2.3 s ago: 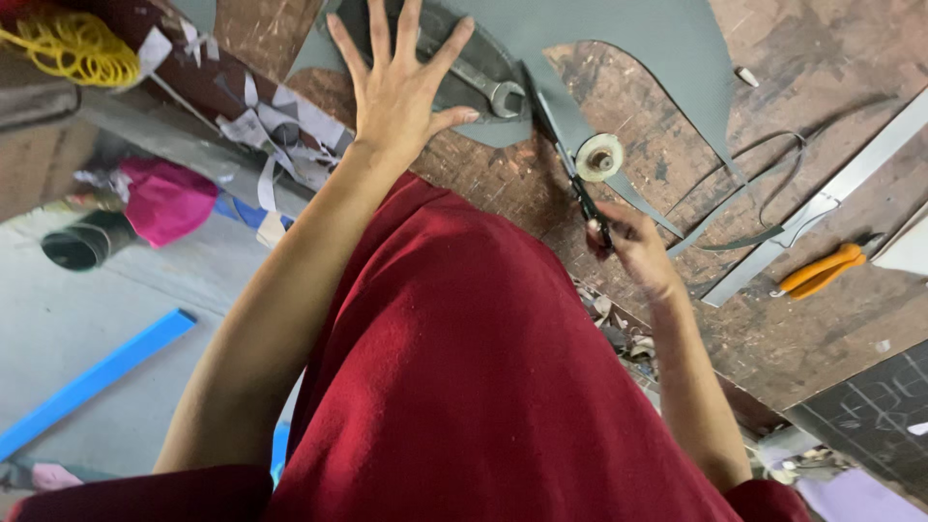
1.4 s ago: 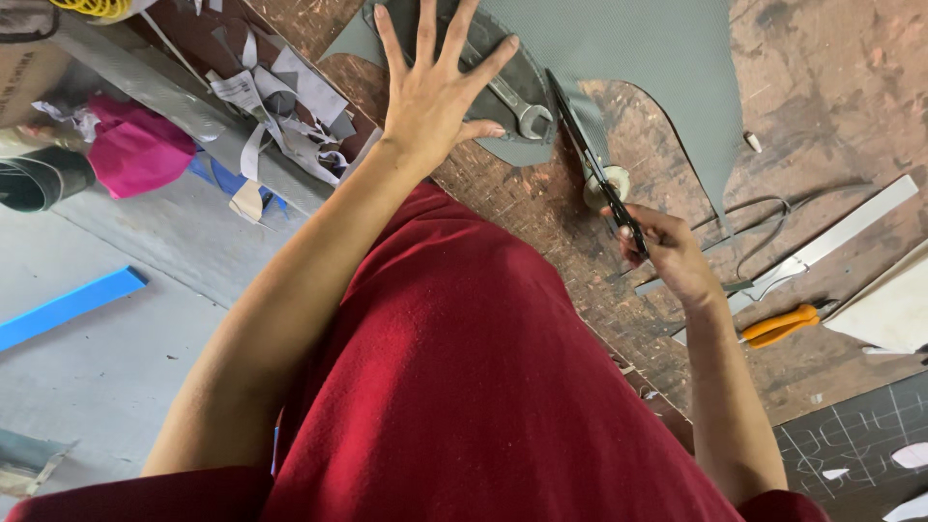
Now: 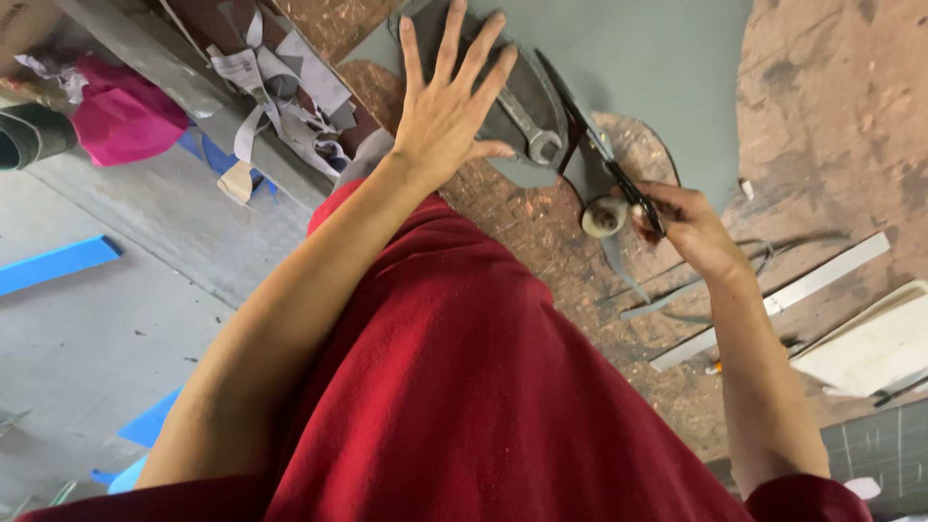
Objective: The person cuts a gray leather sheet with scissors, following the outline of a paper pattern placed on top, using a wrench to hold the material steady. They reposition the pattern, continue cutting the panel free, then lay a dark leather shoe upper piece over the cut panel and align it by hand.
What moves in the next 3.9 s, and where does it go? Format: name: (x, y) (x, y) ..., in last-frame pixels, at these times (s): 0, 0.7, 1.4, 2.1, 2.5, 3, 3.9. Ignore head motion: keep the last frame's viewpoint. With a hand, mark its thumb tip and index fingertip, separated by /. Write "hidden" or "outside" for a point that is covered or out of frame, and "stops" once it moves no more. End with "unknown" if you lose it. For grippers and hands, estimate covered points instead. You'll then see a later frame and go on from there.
black-handled scissors: (602, 145) (601, 123) (605, 99) (594, 79) (578, 71) (566, 68) (635, 109)
left hand: (506, 154)/(510, 50) (507, 128)/(501, 49) (500, 136)/(475, 25) (503, 134)/(463, 27) (502, 137)/(463, 27) (504, 134)/(462, 27) (481, 112)/(464, 30)
right hand: (630, 213)/(619, 195) (639, 190)/(631, 179) (662, 162)/(645, 135) (643, 134)/(631, 112) (635, 134)/(619, 112) (609, 131)/(601, 112) (651, 178)/(638, 167)

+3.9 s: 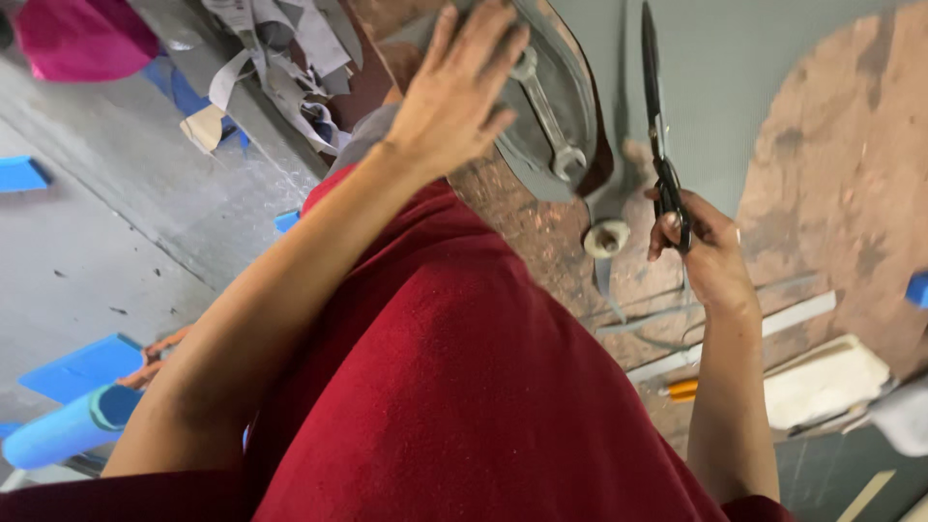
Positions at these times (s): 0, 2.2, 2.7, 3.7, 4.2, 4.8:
black-handled scissors: (660, 145) (654, 233) (651, 219) (633, 215) (627, 213) (616, 212)
gray oval leather panel with white backing: hidden (551, 168) (538, 163) (540, 153) stops
left hand: (512, 117)/(514, 31) (514, 172)/(514, 172) (563, 210)/(566, 212) stops
right hand: (663, 213)/(650, 200) (707, 280)/(686, 256) (703, 262)/(687, 235) (691, 258)/(676, 230) (681, 262)/(670, 236) (670, 259)/(656, 232)

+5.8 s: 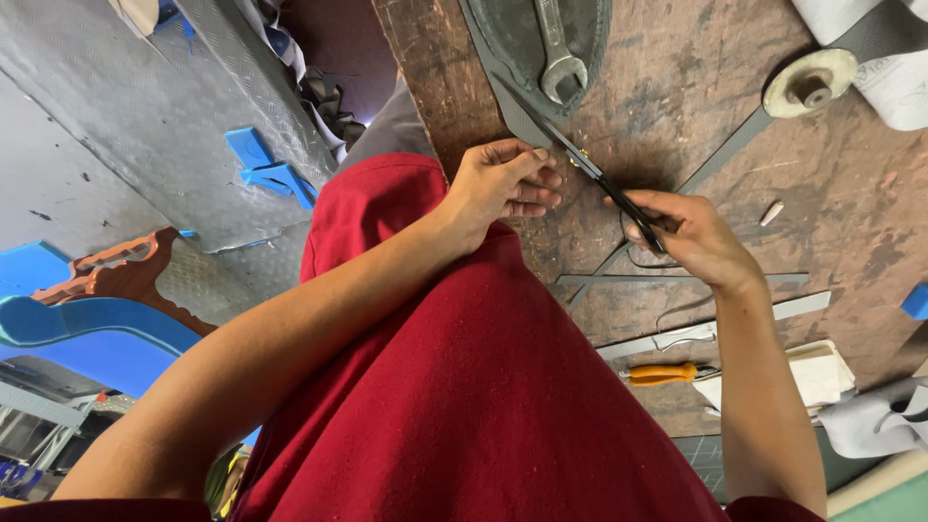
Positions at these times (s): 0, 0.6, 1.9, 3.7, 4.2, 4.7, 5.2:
black-handled scissors: (583, 162) (554, 161) (521, 192) (496, 101) (478, 70) (462, 34) (451, 9)
gray leather trim scrap: (518, 119) (509, 127) hidden hidden outside outside outside
left hand: (540, 152)/(550, 165) (527, 168)/(535, 179) outside unknown
right hand: (625, 233)/(614, 203) (587, 237)/(581, 208) (549, 263)/(533, 238) (515, 184)/(507, 155) (498, 165)/(491, 137) (489, 141)/(478, 109) (481, 128)/(472, 97)

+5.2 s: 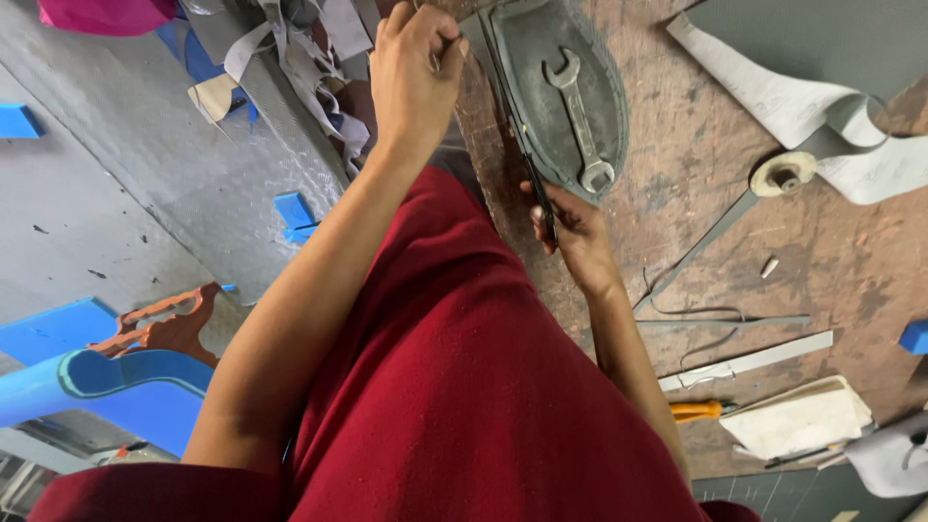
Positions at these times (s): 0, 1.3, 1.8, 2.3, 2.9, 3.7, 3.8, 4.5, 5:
black-handled scissors: (519, 133) (649, 245) (665, 247) stops
steel wrench: (579, 122) (581, 145) (611, 47) outside stops
dark leather shoe upper piece: (561, 96) (561, 96) (561, 96) (567, 106) (618, 142) (626, 158) (629, 161) (629, 160) (552, 34)
gray oval leather panel with white backing: (561, 99) (561, 99) (561, 99) (566, 113) (619, 145) (624, 161) (626, 164) (631, 167) (634, 170)
small white chalk piece: (768, 267) (768, 267) hidden hidden (623, 266) (565, 235) (577, 228) (597, 219) (612, 212)
left hand: (461, 39)/(449, 36) (561, 132)/(594, 129) (624, 20)/(627, 20) (592, 39)/(622, 26) (572, 147)/(589, 108) (617, 130)/(627, 111) (619, 138)/(633, 113) (622, 146)/(642, 110) (539, 11)/outside
right hand: (535, 209)/(526, 186) (589, 277)/(617, 275) (689, 284)/(732, 293) unknown

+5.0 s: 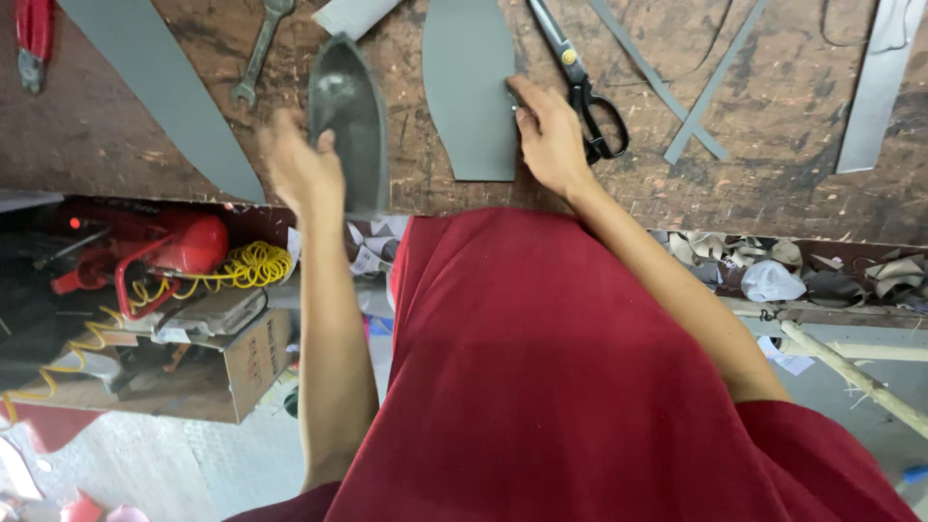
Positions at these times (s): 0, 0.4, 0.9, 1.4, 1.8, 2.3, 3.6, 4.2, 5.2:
dark leather shoe upper piece: (348, 128) (192, 54) stops
gray oval leather panel with white backing: (470, 84) (473, 95) (473, 95) (473, 95) (473, 95) (473, 95) (528, 118) (666, 142) (763, 9)
large gray leather sheet: (355, 13) hidden hidden hidden hidden hidden outside outside outside
small white chalk piece: (516, 109) (482, 156) (463, 155) (469, 141) (497, 115) (688, 40) (666, 42) hidden hidden
left hand: (330, 134)/(304, 115) (463, 186)/(452, 126) (460, 180)/(457, 119) (462, 182)/(460, 118) (464, 182)/(458, 118) (287, 164)/(269, 138) outside (387, 105)/(418, 60) outside
right hand: (520, 110)/(512, 78) (489, 159)/(485, 147) (471, 163)/(470, 157) (473, 150)/(474, 147) (512, 115)/(509, 114) (701, 29)/(697, 28) (541, 135)/(545, 126) (673, 138)/(697, 117) outside

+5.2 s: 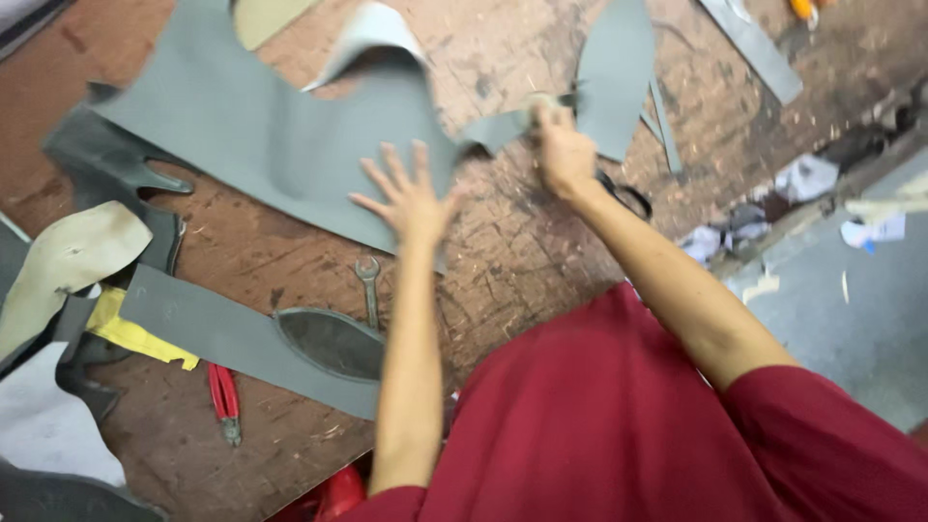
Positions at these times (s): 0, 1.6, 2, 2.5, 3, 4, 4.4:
gray oval leather panel with white backing: (615, 75) (615, 75) (615, 75) (622, 20) (588, 47) (522, 171) (525, 180)
large gray leather sheet: (297, 138) (466, 248) (454, 263) stops
flat metal ruler: (751, 43) (751, 43) outside (785, 3) stops
left hand: (475, 186)/(414, 141) (618, 224)/(562, 196) (618, 223)/(561, 195) (616, 223)/(561, 193) (598, 228)/(559, 200) (534, 198)/(510, 157) (533, 201)/(501, 156)
right hand: (533, 126)/(533, 97) outside (685, 8)/outside (662, 32)/outside (660, 37)/(657, 41) (576, 145)/(579, 141) (573, 164)/(574, 144)

